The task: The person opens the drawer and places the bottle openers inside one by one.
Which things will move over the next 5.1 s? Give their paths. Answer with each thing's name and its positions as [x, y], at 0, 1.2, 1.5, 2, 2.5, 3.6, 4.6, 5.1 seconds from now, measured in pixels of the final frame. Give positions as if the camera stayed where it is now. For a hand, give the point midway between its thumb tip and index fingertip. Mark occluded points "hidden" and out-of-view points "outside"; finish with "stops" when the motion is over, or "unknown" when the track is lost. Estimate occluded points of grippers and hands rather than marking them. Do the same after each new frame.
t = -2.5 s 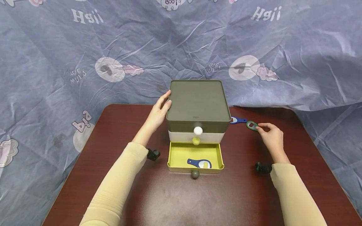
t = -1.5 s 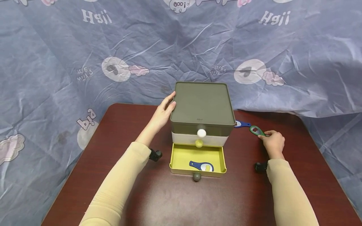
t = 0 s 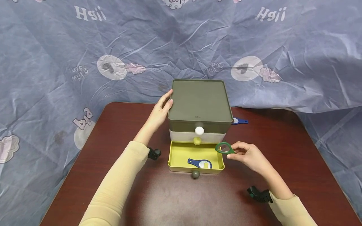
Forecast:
green bottle opener: [227, 149] [197, 155] stops
blue bottle opener: [239, 121] [239, 121] [239, 121] [239, 121] [239, 121] [238, 121] [237, 124] [236, 129]
right hand: [232, 155] [205, 159] [206, 159] [229, 146] [241, 127] [243, 120] [243, 126] [241, 133]

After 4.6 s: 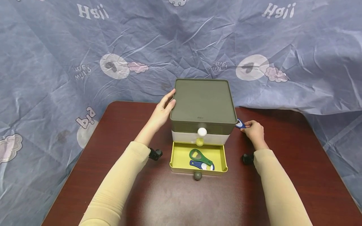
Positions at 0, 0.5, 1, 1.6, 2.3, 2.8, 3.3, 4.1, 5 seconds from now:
blue bottle opener: [242, 125] [240, 130] [236, 144] [210, 156] [196, 163] [195, 166] [194, 160] stops
yellow drawer with dark green knob: [199, 160] [199, 160] [199, 160] [199, 160] [199, 160] [199, 160] [199, 160] [199, 160] [198, 150]
right hand: [248, 127] [245, 134] [244, 152] [220, 159] [206, 165] [207, 161] [203, 179] [200, 179] [200, 163]

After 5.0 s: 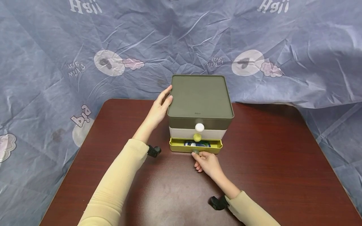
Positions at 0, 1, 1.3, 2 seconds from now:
right hand: [198, 158] [198, 151] [201, 152] [234, 136]

